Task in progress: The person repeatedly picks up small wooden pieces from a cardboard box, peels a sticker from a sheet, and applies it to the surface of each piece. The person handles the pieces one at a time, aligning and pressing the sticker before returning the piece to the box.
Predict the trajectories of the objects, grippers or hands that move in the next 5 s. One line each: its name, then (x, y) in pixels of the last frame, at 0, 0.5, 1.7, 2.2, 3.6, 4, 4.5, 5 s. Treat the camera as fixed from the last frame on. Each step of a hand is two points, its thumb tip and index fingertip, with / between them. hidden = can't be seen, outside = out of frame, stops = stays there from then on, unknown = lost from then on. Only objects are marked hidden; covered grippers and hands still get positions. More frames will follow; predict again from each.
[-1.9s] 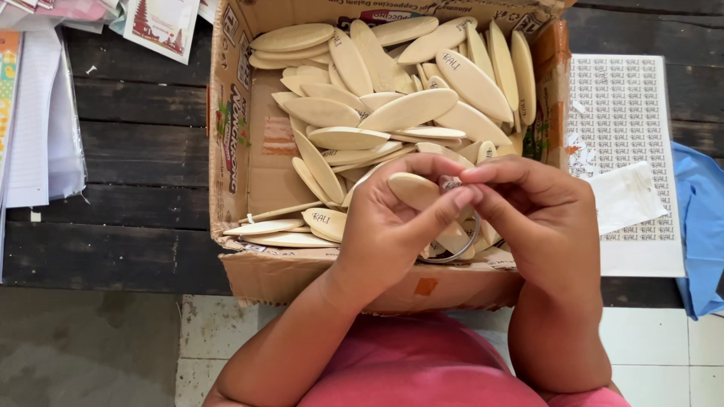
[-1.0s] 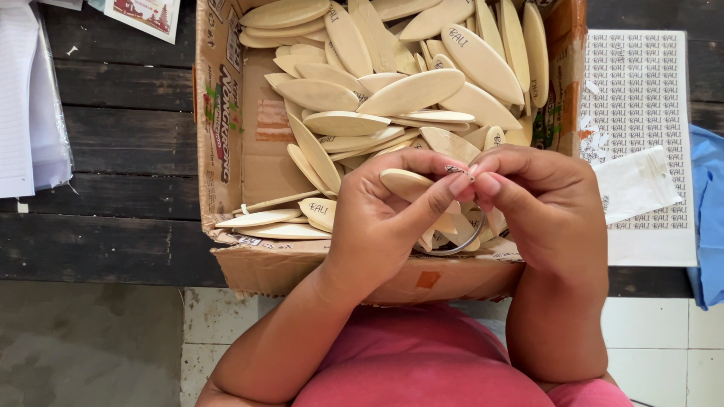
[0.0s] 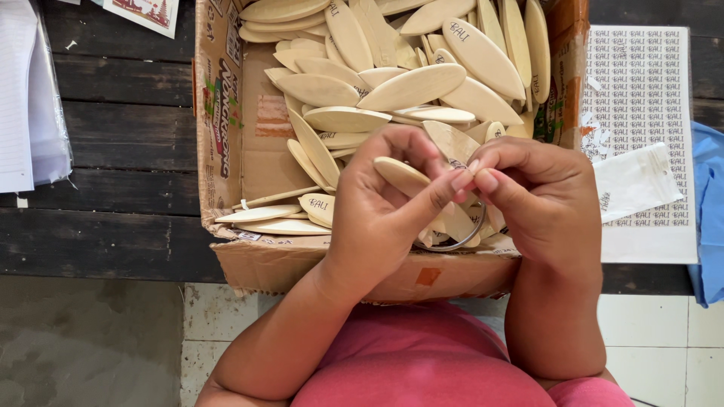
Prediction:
oval wooden piece: (412, 182) (412, 191) (399, 184) (402, 185) (412, 168) (465, 174) (490, 143) (484, 133)
small clear BALI sticker: (460, 165) (475, 160) (455, 147) (464, 155) hidden (588, 138) (515, 148) (449, 156)
left hand: (465, 179)/(449, 156) (466, 175)/(468, 159) (432, 153)/(438, 146) (445, 159)/(449, 148) (398, 148)/(437, 129) (403, 151)/(443, 118) (425, 159)/(457, 134) (425, 158)/(454, 130)
right hand: (473, 171)/(469, 183) (481, 164)/(481, 168) (702, 109)/(683, 112) (476, 159)/(484, 149) (509, 150)/(510, 144) (494, 158)/(567, 99) (555, 144)/(551, 154) (459, 158)/(467, 155)

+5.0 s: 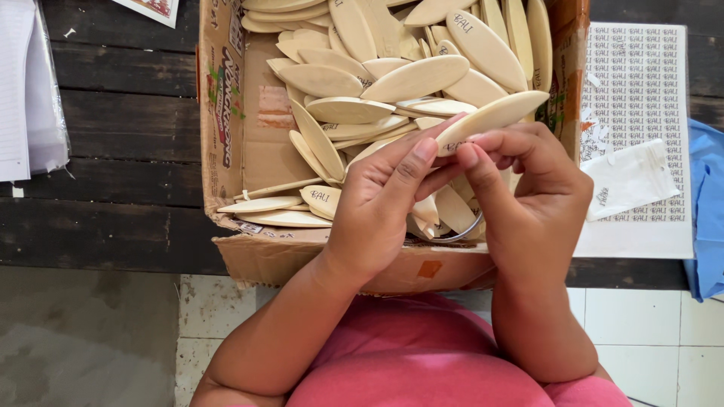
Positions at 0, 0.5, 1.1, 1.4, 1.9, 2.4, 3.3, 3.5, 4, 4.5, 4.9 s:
oval wooden piece: (490, 122) (485, 115) (482, 113) (482, 113) (483, 113) (480, 114) (475, 117) (474, 117) (473, 117) (486, 121) (484, 125)
small clear BALI sticker: (455, 146) (449, 143) (448, 140) (447, 140) (446, 140) (445, 141) hidden hidden (433, 135) (440, 138) (437, 140)
left hand: (431, 146)/(459, 119) (424, 144)/(453, 115) (424, 142)/(454, 114) (424, 142)/(454, 112) (424, 142)/(453, 113) (422, 142)/(451, 113) (427, 148)/(437, 121) (427, 150)/(437, 123) (425, 145)/(439, 117) (428, 146)/(449, 121) (425, 148)/(445, 125)
right hand: (465, 147)/(472, 145) (464, 139)/(471, 143) (462, 136)/(466, 138) (462, 135)/(465, 139) (461, 135)/(466, 139) (460, 135)/(463, 139) (447, 138)/(452, 137) (446, 135)/(453, 144) (444, 144)/(496, 135) (460, 138)/(530, 82) (452, 139)/(521, 86)

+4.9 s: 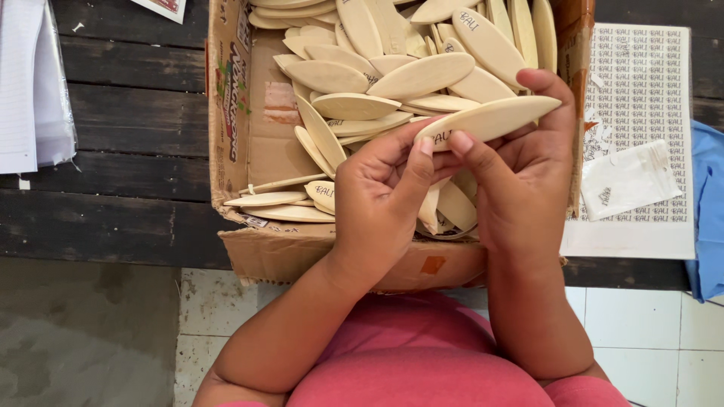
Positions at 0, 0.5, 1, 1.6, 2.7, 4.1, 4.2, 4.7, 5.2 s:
oval wooden piece: (488, 122) (493, 125) (492, 126) (494, 124) (494, 129) (496, 127) (495, 127) (493, 123) (521, 40)
small clear BALI sticker: (441, 137) (444, 139) (444, 139) (446, 137) (447, 138) (449, 136) (448, 136) (444, 129) (498, 18)
left hand: (430, 144)/(449, 121) (434, 145)/(455, 120) (435, 144)/(455, 120) (435, 144)/(455, 120) (439, 138)/(461, 135) (408, 144)/(450, 117) (409, 143)/(450, 116) (409, 141)/(443, 110) (248, 103)/(258, 58)
right hand: (456, 136)/(526, 84) (462, 132)/(530, 94) (460, 135)/(528, 102) (463, 132)/(527, 80) (462, 136)/(527, 109) (522, 128)/(530, 95) (522, 129)/(531, 93) (533, 122)/(523, 83) (584, 133)/(653, 73)

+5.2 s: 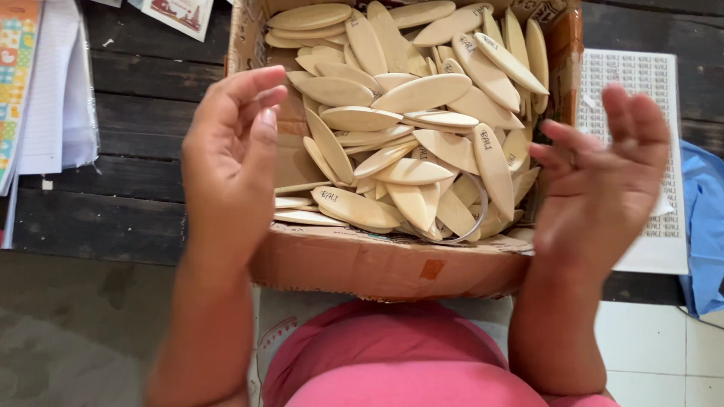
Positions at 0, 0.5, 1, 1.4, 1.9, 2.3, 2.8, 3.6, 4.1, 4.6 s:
oval wooden piece: (385, 158) (385, 158) (387, 155) (474, 131) (474, 150) (474, 149) (472, 147) (472, 150) (467, 152) (477, 150)
small clear BALI sticker: hidden hidden hidden hidden hidden hidden hidden hidden (636, 150) (483, 182)
left hand: (265, 112)/(276, 72) (380, 173)/(367, 171) (366, 178)/(368, 155) (427, 156)/(430, 144) (439, 161)/(439, 151) (437, 157)/(437, 148) (437, 156)/(437, 147) (437, 157)/(437, 148) (439, 163)/(449, 145) (475, 193)/(478, 175)
right hand: (572, 147)/(633, 95) (600, 150)/(617, 139) (591, 147)/(608, 140) (614, 151)/(629, 147) (630, 163)/(635, 150) (583, 168)/(592, 152) (600, 163)/(599, 162) (621, 165)/(607, 151) (649, 147)/(649, 140) (494, 187)/(515, 156)

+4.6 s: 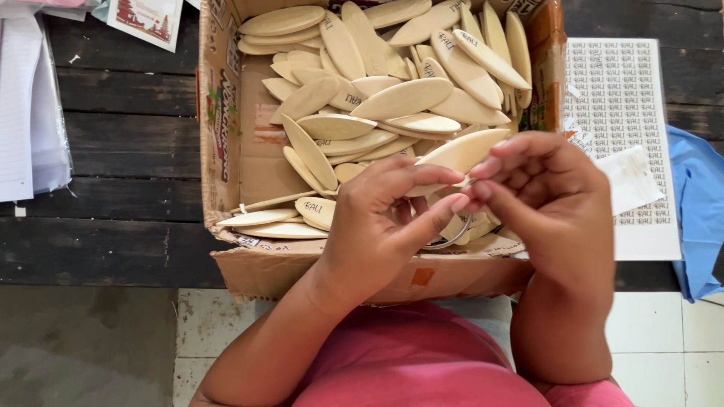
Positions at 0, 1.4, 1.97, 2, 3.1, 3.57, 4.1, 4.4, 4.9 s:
oval wooden piece: (458, 157) (456, 167) (459, 167) (459, 167) (455, 171) (452, 167) (452, 162) (443, 157) (445, 156)
small clear BALI sticker: (468, 185) (456, 192) (454, 191) (454, 191) (453, 196) (455, 187) (459, 184) stops
left hand: (460, 199)/(462, 180) (456, 194)/(455, 191) (459, 197)/(457, 187) (457, 195)/(456, 187) (459, 202)/(455, 196) (457, 195)/(442, 194) (450, 192)/(454, 192) (439, 183)/(442, 183) (440, 182)/(442, 182)
right hand: (480, 189)/(500, 156) (472, 201)/(496, 165) (477, 198)/(500, 168) (479, 198)/(499, 169) (472, 204)/(501, 174) (470, 197)/(511, 175) (481, 193)/(527, 177) (665, 139)/(655, 146) (677, 144)/(677, 134)

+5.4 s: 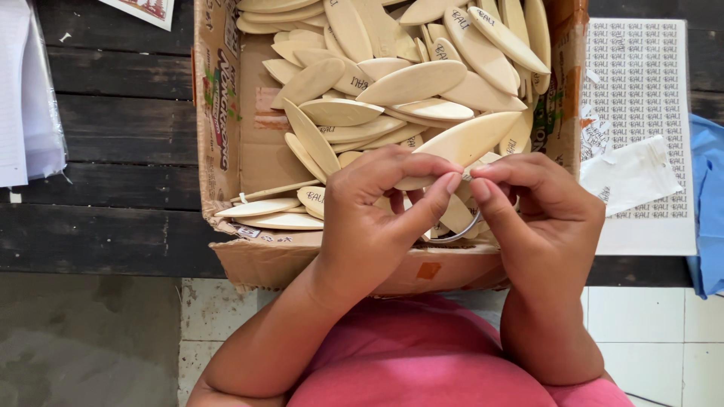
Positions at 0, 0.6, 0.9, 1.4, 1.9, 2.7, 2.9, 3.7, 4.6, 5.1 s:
oval wooden piece: (462, 146) (465, 138) (460, 139) (476, 135) (513, 135) (495, 128) (492, 125) (489, 122) (482, 121) (480, 130)
small clear BALI sticker: (466, 173) (471, 166) (482, 160) (498, 152) (616, 70) (449, 160) (447, 158) (448, 153) hidden hidden
left hand: (453, 177)/(456, 177) (462, 181)/(463, 164) (454, 173)/(459, 164) (436, 169)/(460, 134) (443, 168)/(453, 133) (430, 161)/(445, 139) (432, 163)/(445, 141) (433, 162)/(444, 143) (426, 161)/(445, 143) (438, 162)/(437, 156)
right hand: (472, 181)/(479, 174) (473, 167)/(487, 169) (477, 170)/(482, 160) (508, 157)/(513, 152) (538, 130)/(623, 85) (464, 159)/(466, 158) (456, 158)/(465, 156) (459, 151)/(465, 151) (453, 150)/(462, 151) (446, 156)/(455, 162)

